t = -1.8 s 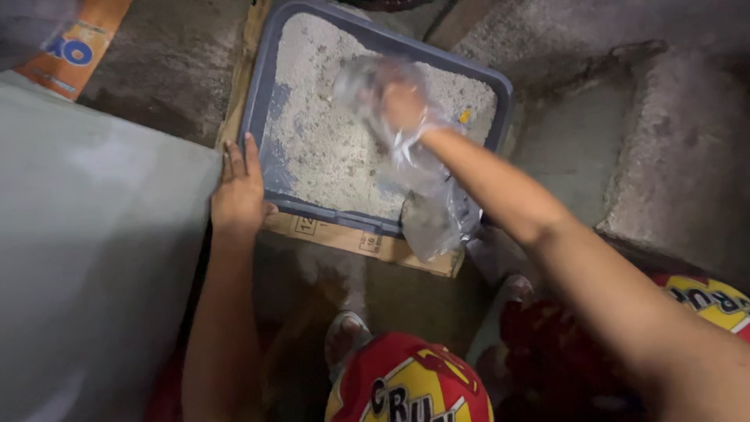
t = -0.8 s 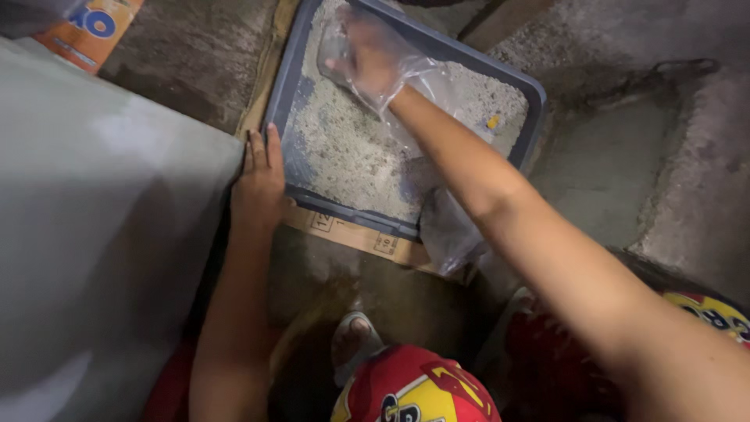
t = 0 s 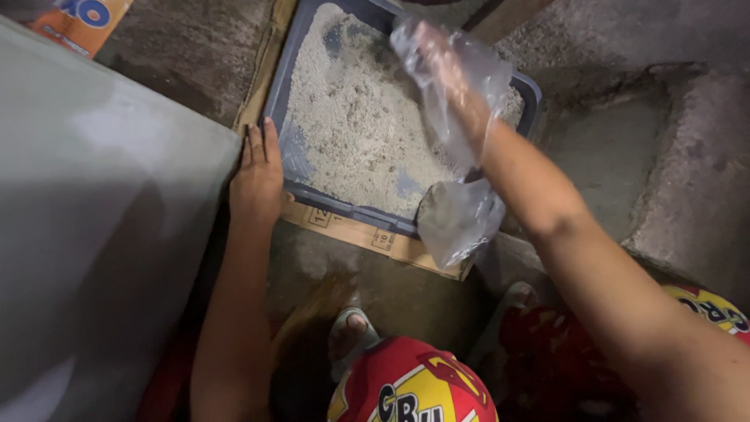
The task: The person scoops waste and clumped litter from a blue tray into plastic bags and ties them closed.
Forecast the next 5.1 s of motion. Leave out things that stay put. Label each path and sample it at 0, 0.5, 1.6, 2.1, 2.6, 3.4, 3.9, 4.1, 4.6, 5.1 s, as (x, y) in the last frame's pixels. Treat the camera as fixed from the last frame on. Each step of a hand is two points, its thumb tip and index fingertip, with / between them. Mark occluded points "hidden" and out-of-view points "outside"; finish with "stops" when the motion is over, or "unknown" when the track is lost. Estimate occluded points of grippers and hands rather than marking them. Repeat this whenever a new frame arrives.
right hand: (409, 67)/(383, 62) (348, 91)/(347, 83) (457, 42)/(432, 72) (402, 42)/(399, 42) (306, 96)/(295, 88) (373, 93)/(360, 101) (352, 72)/(347, 68) (347, 118)/(336, 89) (350, 123)/(353, 113) (442, 79)/(421, 70)

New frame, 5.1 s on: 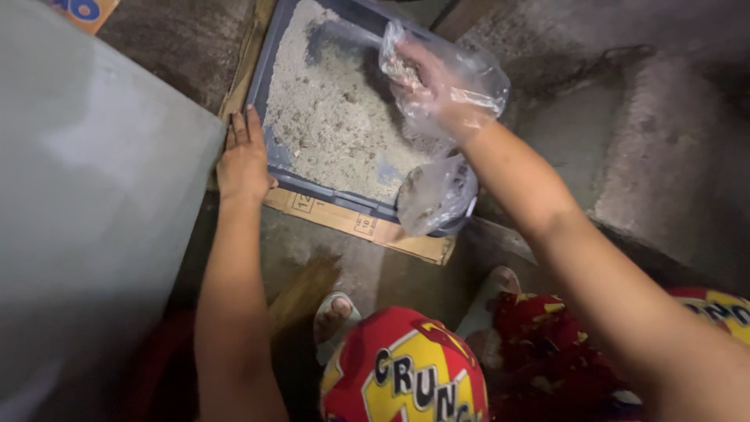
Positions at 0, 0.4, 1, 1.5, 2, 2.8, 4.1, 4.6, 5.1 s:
clear plastic waste bag: (436, 196) (436, 196) (435, 190) (444, 189) (452, 196) (431, 196) stops
handful of clumped litter: (404, 73) (466, 103) (467, 194) hidden hidden hidden hidden hidden hidden
left hand: (275, 182)/(246, 107) (346, 148)/(318, 98) (416, 187)/(422, 156) (421, 192)/(433, 148) (423, 219)/(460, 181) (291, 151)/(261, 102) (251, 149)/(247, 93) (253, 160)/(247, 97) (255, 165)/(248, 99)
right hand: (409, 59)/(391, 53) (458, 89)/(455, 105) (480, 164)/(461, 180) (487, 177)/(469, 178) (508, 102)/(497, 106) (452, 109)/(454, 96) (394, 110)/(392, 105) (450, 142)/(443, 130) (434, 139)/(430, 119)

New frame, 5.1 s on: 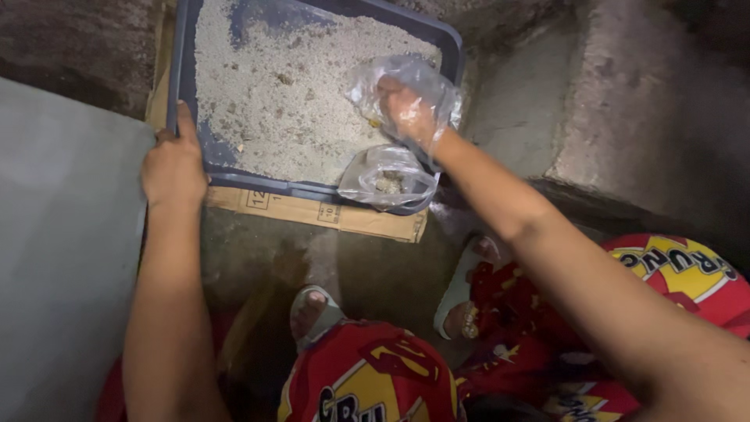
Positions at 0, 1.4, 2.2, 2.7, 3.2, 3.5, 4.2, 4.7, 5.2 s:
left hand: (200, 172)/(175, 103) (207, 177)/(179, 114) (210, 178)/(182, 112) (208, 177)/(181, 112) (207, 182)/(181, 117) (209, 179)/(183, 116) stops
right hand: (393, 114)/(386, 92) (403, 105)/(405, 96) (392, 66)/(383, 64) (369, 39)/(366, 55) (280, 87)/(293, 70) (304, 54)/(308, 41) (323, 85)/(319, 96) (292, 80)/(304, 83) (321, 88)/(321, 85)

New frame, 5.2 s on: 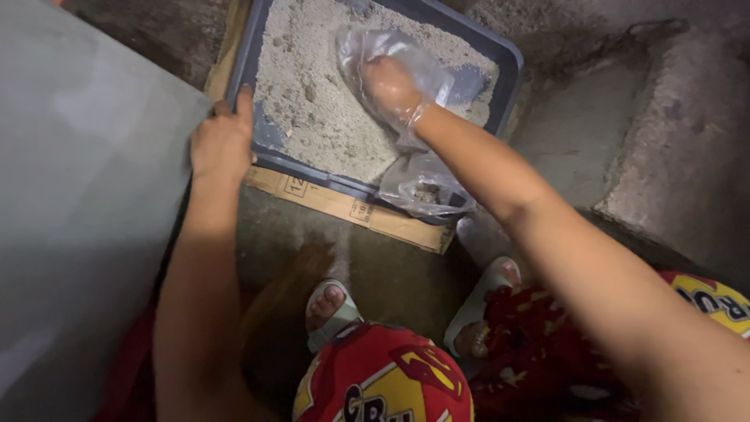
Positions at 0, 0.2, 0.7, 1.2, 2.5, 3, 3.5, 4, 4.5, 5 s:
right hand: (368, 79)/(367, 77) (364, 74)/(363, 75) (387, 46)/(379, 24) (359, 24)/(354, 15) (365, 64)/(358, 60) (412, 65)/(407, 54) (389, 82)/(393, 87) (331, 92)/(324, 87) (322, 95)/(317, 86) (450, 183)/(434, 174)

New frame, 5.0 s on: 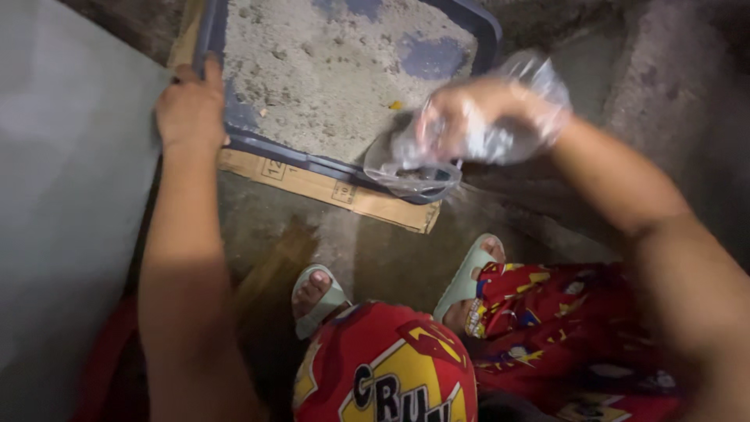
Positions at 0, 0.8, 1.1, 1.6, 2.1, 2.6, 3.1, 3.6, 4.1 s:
clear plastic waste bag: (409, 164) (412, 166) (404, 156) (384, 154) (399, 150) (382, 143) stops
left hand: (223, 138)/(205, 55) (399, 179)/(398, 163) (380, 160)/(392, 108) (354, 148)/(345, 126) (373, 138)/(371, 133) (256, 112)/(229, 84) (234, 126)/(178, 74) (239, 132)/(179, 71) (240, 131)/(182, 65)
right hand: (437, 152)/(421, 144) (469, 180)/(455, 177) (440, 168)/(426, 157) (402, 160)/(386, 156) (445, 100)/(439, 97) (366, 54)/(362, 40) (381, 26)/(375, 12) (402, 57)/(396, 42) (376, 91)/(380, 61)

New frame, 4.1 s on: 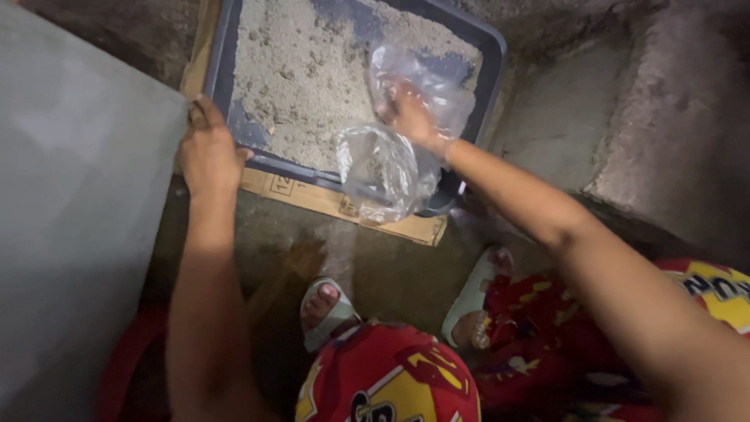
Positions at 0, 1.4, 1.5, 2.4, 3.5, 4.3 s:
right hand: (382, 108)/(386, 77) (396, 79)/(393, 58) (399, 87)/(399, 63) (382, 86)/(385, 48) (393, 58)/(380, 49) (314, 59)/(312, 54)

